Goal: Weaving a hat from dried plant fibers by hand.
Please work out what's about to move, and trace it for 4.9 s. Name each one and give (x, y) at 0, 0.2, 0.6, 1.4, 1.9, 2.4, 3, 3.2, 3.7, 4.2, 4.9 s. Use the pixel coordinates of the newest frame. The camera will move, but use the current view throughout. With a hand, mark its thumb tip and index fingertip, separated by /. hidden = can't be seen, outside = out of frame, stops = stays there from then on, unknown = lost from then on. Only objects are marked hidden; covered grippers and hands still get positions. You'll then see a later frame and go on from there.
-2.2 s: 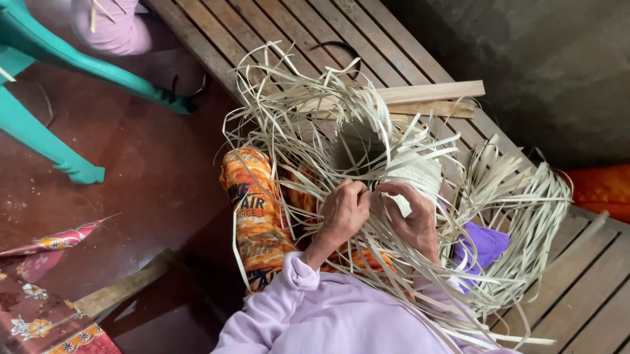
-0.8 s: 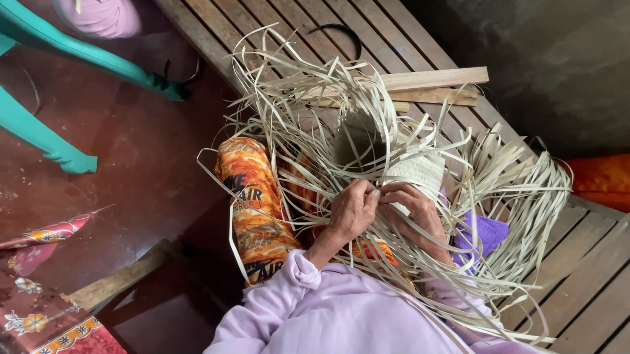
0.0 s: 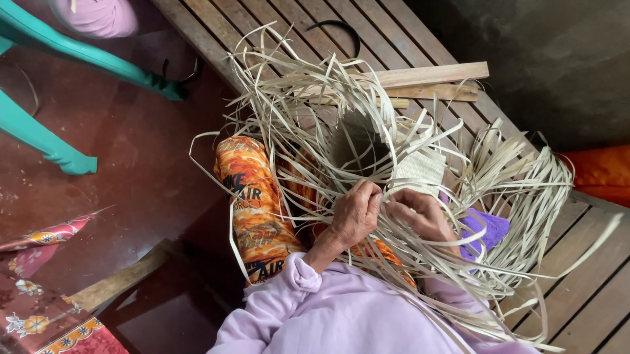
left hand: (379, 195)/(379, 195) (379, 200)/(379, 201) (376, 194)/(376, 194) (377, 187)/(380, 189) (381, 193)/(383, 192) (377, 200)/(374, 202) (379, 192)/(380, 196) (380, 188)/(380, 197) (382, 190)/(380, 194) (383, 185)/(379, 193) (294, 157)/(280, 148)
right hand: (389, 204)/(386, 209) (385, 193)/(386, 201) (393, 178)/(383, 182) (388, 199)/(385, 193) (397, 202)/(390, 199) (410, 178)/(404, 181) (393, 197)/(390, 199) (391, 198)/(385, 194) (411, 195)/(407, 184) (437, 183)/(438, 179) (403, 205)/(397, 189)

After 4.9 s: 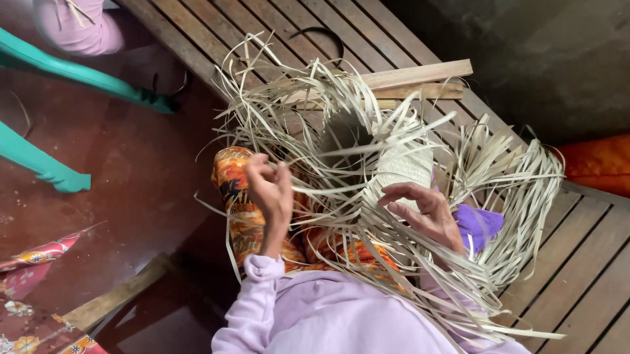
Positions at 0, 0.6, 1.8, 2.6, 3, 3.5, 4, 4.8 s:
left hand: (280, 165)/(265, 156) (309, 164)/(312, 167) (357, 199)/(359, 201) (361, 195)/(364, 196) (361, 197)/(362, 196) (355, 189)/(362, 189) (356, 191)/(366, 189) (370, 194)/(369, 198)
right hand: (389, 207)/(382, 191) (380, 207)/(373, 198) (368, 211)/(364, 186) (369, 208)/(369, 198) (370, 188)/(369, 182) (365, 200)/(371, 196) (369, 197)/(370, 198) (380, 208)/(374, 215)

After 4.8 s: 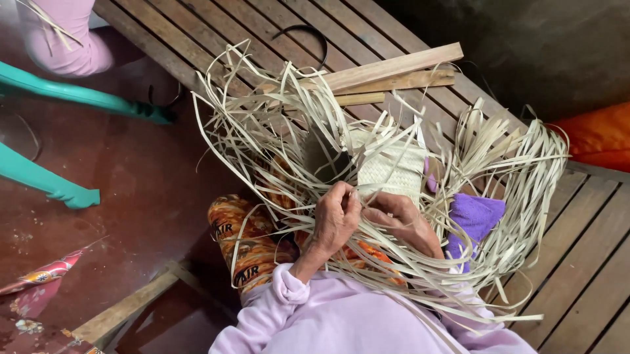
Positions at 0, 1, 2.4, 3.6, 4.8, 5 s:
partly woven straw hat with loose fiber ends: (371, 165) (369, 171) (360, 196) (366, 188) (370, 183) (370, 184)
left hand: (355, 193)/(355, 197) (344, 216)/(350, 217) (335, 221)/(332, 225) (340, 211)/(335, 226) (341, 201)/(347, 203) (351, 204)/(344, 215)
right hand: (362, 208)/(359, 215) (359, 203)/(355, 200) (386, 165)/(389, 169) (429, 235)/(419, 229) (452, 238)/(445, 241) (399, 262)/(396, 268)

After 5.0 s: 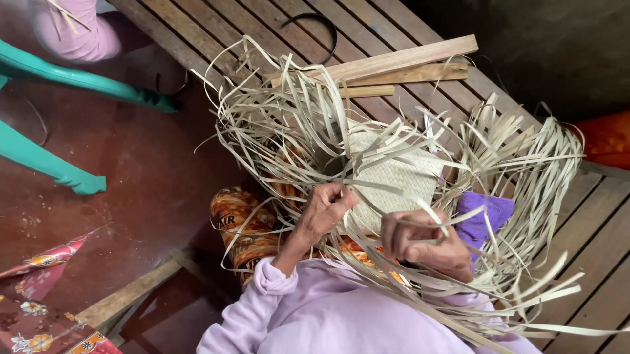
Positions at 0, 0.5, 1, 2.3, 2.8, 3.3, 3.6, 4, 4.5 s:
partly woven straw hat with loose fiber ends: (379, 175) (376, 175) (377, 175) (372, 168) (370, 164) (369, 166) (367, 161) (368, 161) (371, 166)
left hand: (358, 196)/(350, 207) (347, 202)/(335, 212) (348, 197)/(350, 199) (199, 211)/(183, 203) (341, 193)/(347, 193) (351, 201)/(354, 203) (350, 197)/(348, 200) (348, 194)/(354, 196) (355, 199)/(358, 199)
right hand: (407, 255)/(404, 262) (533, 283)/(524, 281) (461, 200)/(453, 198) (348, 200)/(346, 195) (350, 203)/(347, 197) (342, 195)/(338, 190) (348, 190)/(342, 186) (353, 203)/(353, 196) (366, 213)/(364, 210)

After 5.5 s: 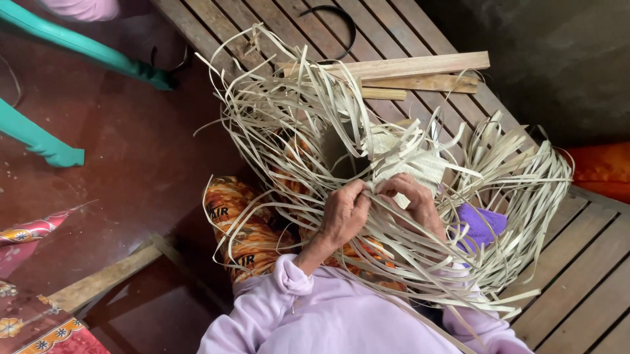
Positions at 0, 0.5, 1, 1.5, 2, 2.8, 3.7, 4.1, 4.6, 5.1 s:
left hand: (367, 196)/(374, 197) (367, 193)/(369, 199) (368, 192)/(369, 195) (371, 187)/(370, 196) (376, 175)/(366, 201) (355, 189)/(359, 192) (365, 176)/(364, 182) (365, 178)/(366, 182) (360, 182)/(363, 186) (355, 184)/(358, 185)
right hand: (374, 197)/(376, 195) (448, 180)/(425, 177) (376, 194)/(368, 178) (378, 202)/(382, 193) (433, 221)/(431, 229) (373, 188)/(370, 181) (373, 197)/(373, 197) (374, 198)/(374, 199) (369, 202)/(369, 202) (362, 210)/(363, 211)

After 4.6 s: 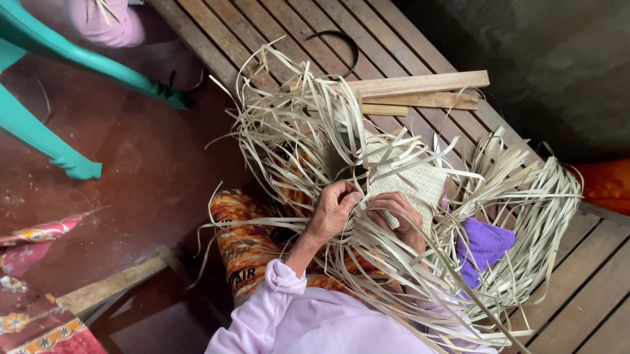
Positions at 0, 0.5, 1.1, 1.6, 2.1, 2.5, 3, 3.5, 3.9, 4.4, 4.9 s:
left hand: (360, 192)/(362, 195) (354, 192)/(358, 193) (308, 176)/(303, 176) (352, 214)/(345, 199) (354, 200)/(358, 199) (357, 201)/(364, 200) (365, 203)/(367, 208) (377, 218)/(374, 222) (369, 213)/(370, 219) (371, 209)/(375, 217) (372, 216)/(370, 221)
right hand: (367, 209)/(367, 209) (360, 217)/(362, 218) (358, 221)/(360, 222) (364, 212)/(364, 213) (367, 202)/(366, 202) (376, 212)/(375, 213) (379, 222)/(380, 221) (378, 210)/(376, 217) (378, 198)/(373, 190) (385, 227)/(387, 222) (398, 211)/(388, 210)

